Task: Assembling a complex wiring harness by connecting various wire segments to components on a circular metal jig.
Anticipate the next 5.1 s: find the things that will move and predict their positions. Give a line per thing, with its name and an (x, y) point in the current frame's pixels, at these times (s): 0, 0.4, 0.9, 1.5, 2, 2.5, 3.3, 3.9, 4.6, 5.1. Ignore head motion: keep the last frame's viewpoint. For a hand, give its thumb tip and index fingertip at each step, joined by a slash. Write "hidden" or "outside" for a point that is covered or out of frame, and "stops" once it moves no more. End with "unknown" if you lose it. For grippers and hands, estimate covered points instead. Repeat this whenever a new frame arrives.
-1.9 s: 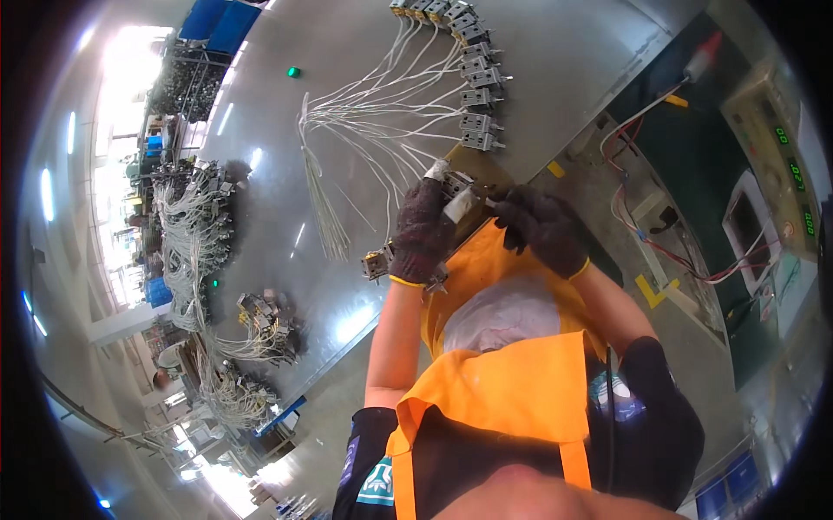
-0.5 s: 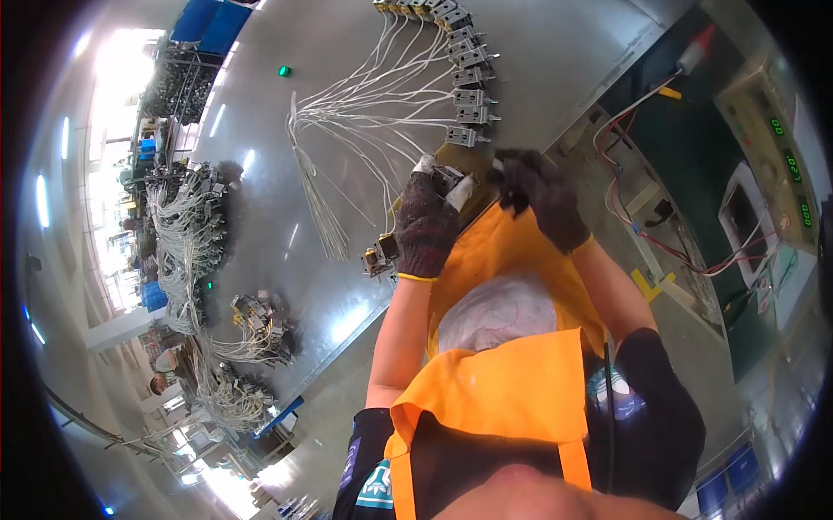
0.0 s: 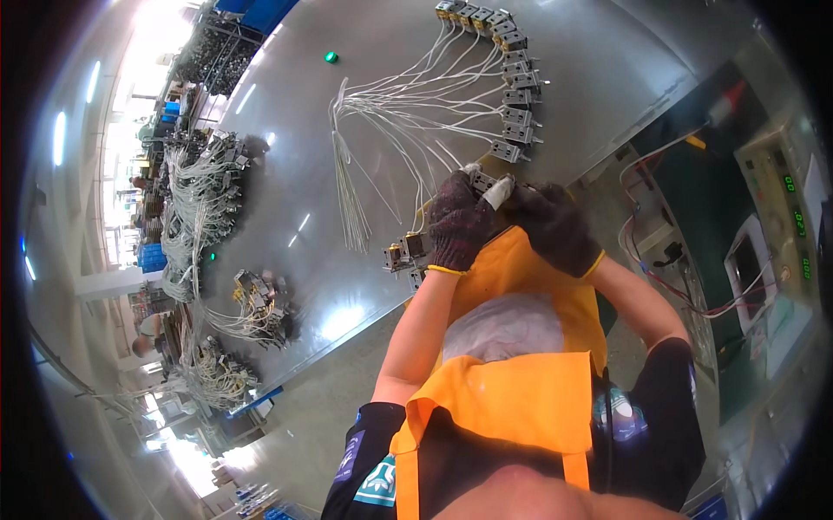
tied bundle of white-wired metal thermostats: (436, 112) (435, 116) (438, 118) (426, 109) (423, 108) (418, 122) (415, 128) (410, 131) (413, 133) (425, 106)
small metal adjusting key: (519, 200) (513, 207) (535, 194) hidden hidden (518, 228) hidden hidden (483, 192) (535, 187)
left hand: (505, 185)/(475, 168) (494, 204)/(465, 170) (499, 196)/(480, 164) (504, 172)/(492, 163) (501, 176)/(486, 159) (426, 196)/(395, 154) (405, 267)/(397, 238) (443, 283)/(430, 238) (446, 288)/(428, 244) (487, 210)/(461, 176)
right hand: (515, 213)/(508, 204) (528, 195)/(512, 199) (553, 191)/(537, 180) (516, 208)/(514, 194) (521, 206)/(509, 197) (523, 235)/(517, 215) (431, 302)/(413, 294) (454, 276)/(442, 266) (494, 203)/(484, 195) (551, 182)/(536, 178)

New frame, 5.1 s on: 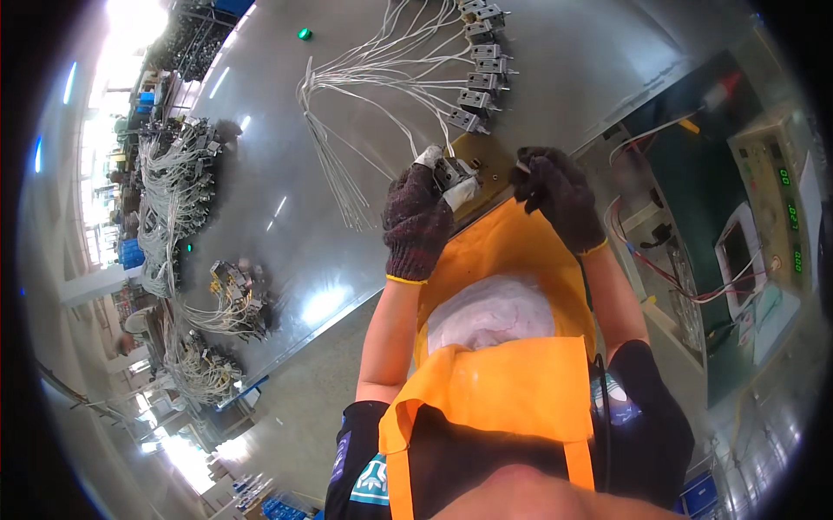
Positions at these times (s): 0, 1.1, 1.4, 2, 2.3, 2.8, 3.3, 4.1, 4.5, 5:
small metal adjusting key: (522, 166) (498, 191) (500, 192) (504, 194) (518, 136) (504, 193) (517, 177) (538, 151) (533, 144) (526, 134)
left hand: (471, 191)/(442, 154) (478, 180)/(452, 155) (487, 167)/(455, 152) (477, 182)/(447, 149) (460, 184)/(439, 152) (481, 181)/(466, 153) (492, 167)/(461, 154) (481, 181)/(453, 148) (487, 167)/(460, 147) (491, 169)/(461, 147)
right hand: (540, 161)/(523, 157) (501, 206)/(492, 190) (501, 199)/(491, 186) (520, 188)/(501, 190) (536, 141)/(514, 132) (510, 202)/(501, 187) (503, 190)/(493, 174) (551, 159)/(542, 149) (496, 197)/(487, 181) (512, 181)/(493, 185)

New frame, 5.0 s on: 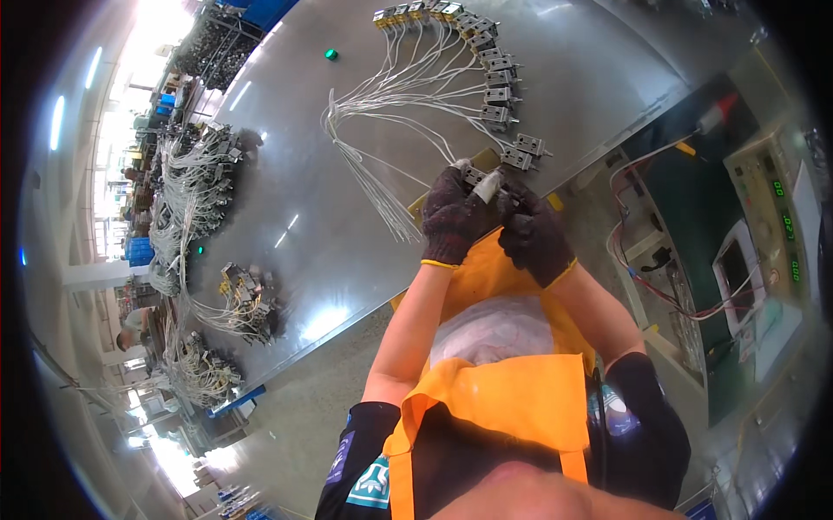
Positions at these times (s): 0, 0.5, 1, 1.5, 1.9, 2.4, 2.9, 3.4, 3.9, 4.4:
tied bundle of white-wired metal thermostats: (424, 94) (427, 90) (428, 90) (420, 90) (438, 95) (418, 95) (413, 50) (371, 60) (472, 63) outside
small metal adjusting key: (528, 155) (522, 146) hidden hidden hidden (685, 189) stops
left hand: (497, 188)/(471, 168) (478, 200)/(459, 163) (495, 186)/(475, 162) (501, 179)/(479, 160) (474, 192)/(466, 169) (332, 137)/(328, 136) (308, 39)/(307, 22) (275, 32)/(267, 5) (333, 24)/(294, 5) (310, 260)/(283, 262)
right hand: (516, 199)/(498, 201) (534, 156)/(523, 150) (516, 199)/(505, 185) (507, 205)/(500, 200) (515, 199)/(510, 211) (663, 192)/(679, 175) (605, 100)/(635, 63) (396, 84)/(410, 3) (454, 63)/(456, 59) (602, 1)/outside

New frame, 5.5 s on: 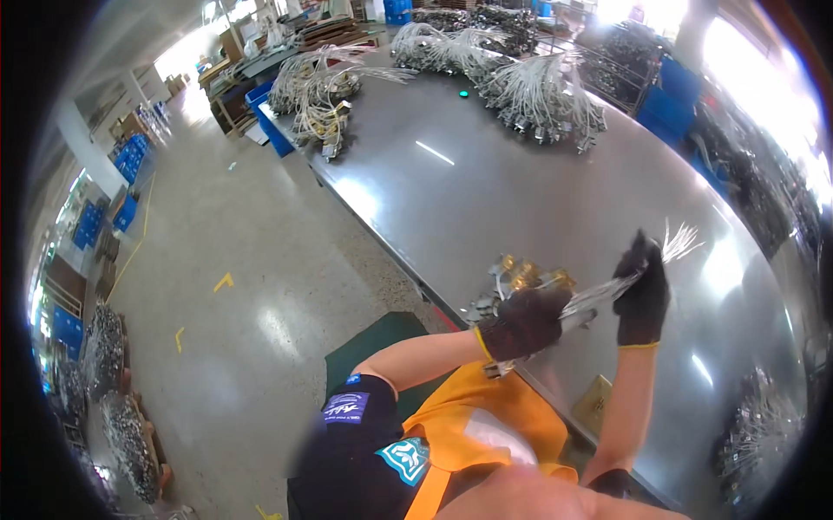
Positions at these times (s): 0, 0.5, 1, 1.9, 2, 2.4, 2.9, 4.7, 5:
tied bundle of white-wired metal thermostats: (547, 302) (606, 257) (613, 307) (579, 335) (585, 339) (575, 337) (532, 310) (585, 306) (577, 307)
left hand: (566, 315)/(558, 302) (612, 303)/(619, 301) (612, 347)/(619, 345) (609, 370)/(616, 368) (620, 377)/(627, 375) (612, 399)/(615, 394) (591, 398)/(593, 394) (566, 378)/(592, 370) (559, 359)/(582, 347)
right hand: (654, 241)/(637, 225) (666, 240)/(643, 225) (729, 273)/(729, 258) (695, 453)/(699, 437) (706, 450)/(714, 429) (690, 429)/(686, 427) (609, 312)/(611, 302) (664, 327)/(670, 314) (663, 321)/(669, 311)

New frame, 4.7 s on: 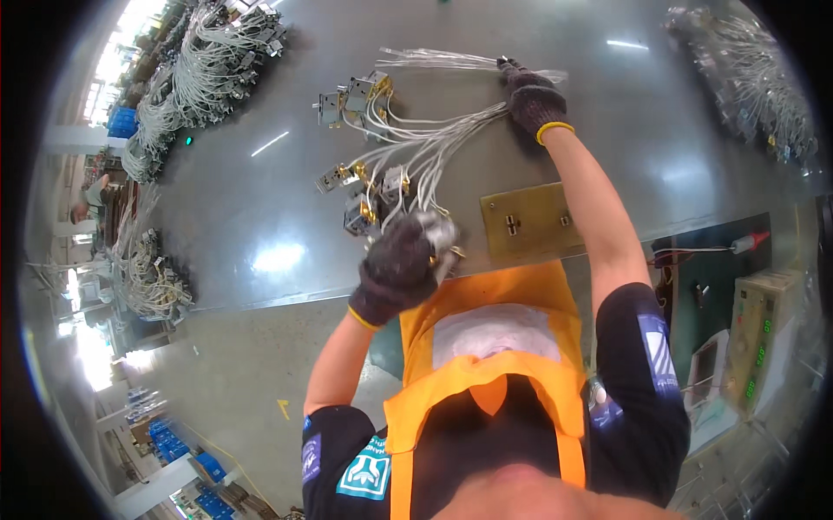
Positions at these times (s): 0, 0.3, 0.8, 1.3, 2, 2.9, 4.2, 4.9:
tied bundle of white-wired metal thermostats: (419, 146) (417, 155) (410, 163) (406, 149) (405, 142) (395, 144) (430, 137) (419, 137)
small yellow-handled screwdriver: hidden hidden (544, 236) (546, 220) (546, 230) (541, 227) (558, 218) hidden
left hand: (444, 253)/(450, 227) (417, 247)/(414, 221) (506, 286)/(507, 261) (494, 224)/(484, 183) (536, 237)/(527, 192) (536, 254)/(532, 208) (530, 225)/(507, 191) (533, 225)/(524, 199)
right hand: (509, 72)/(502, 55) (496, 72)/(495, 54) (548, 252)/(545, 240) (550, 243)/(547, 219) (545, 246)/(542, 225) (549, 256)/(545, 222) (563, 238)/(557, 210) (542, 247)/(542, 238)

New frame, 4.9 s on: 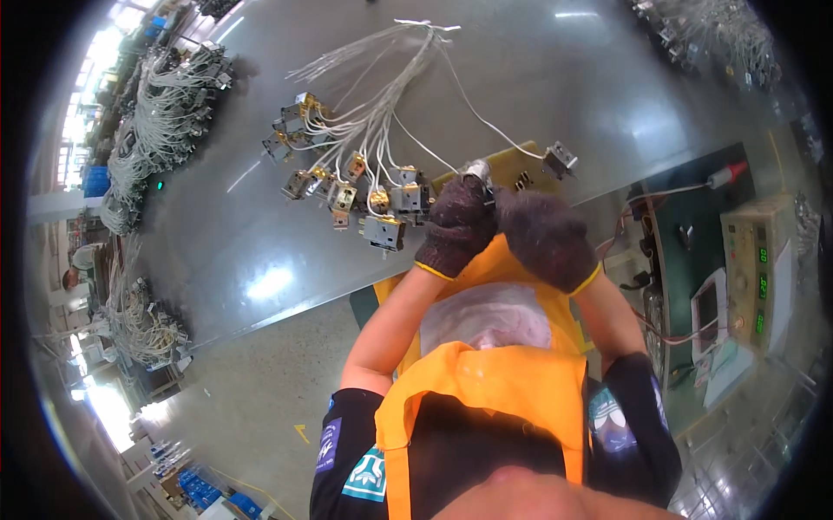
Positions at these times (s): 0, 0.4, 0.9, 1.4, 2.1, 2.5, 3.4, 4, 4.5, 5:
tied bundle of white-wired metal thermostats: (371, 130) (368, 128) (378, 116) (375, 107) (378, 110) (379, 107) (373, 103) (391, 109) (413, 108) (404, 116)
small yellow-handled screwdriver: hidden hidden (516, 177) (521, 154) (504, 198) (499, 205) (489, 217) (514, 187) (556, 159) (515, 189)
left hand: (497, 196)/(485, 173) (502, 207)/(487, 172) (363, 197)/(356, 161) (461, 214)/(445, 175) (501, 202)/(475, 166) (492, 187)/(485, 179) (422, 183)/(420, 143) (492, 175)/(463, 148) (479, 201)/(457, 171) (498, 198)/(473, 170)
right hand: (506, 214)/(505, 205) (506, 211)/(501, 198) (501, 185)/(499, 141) (511, 165)/(505, 128) (508, 215)/(501, 192) (514, 216)/(501, 202) (484, 229)/(478, 193) (501, 195)/(497, 161) (554, 177)/(542, 151) (527, 207)/(517, 183)

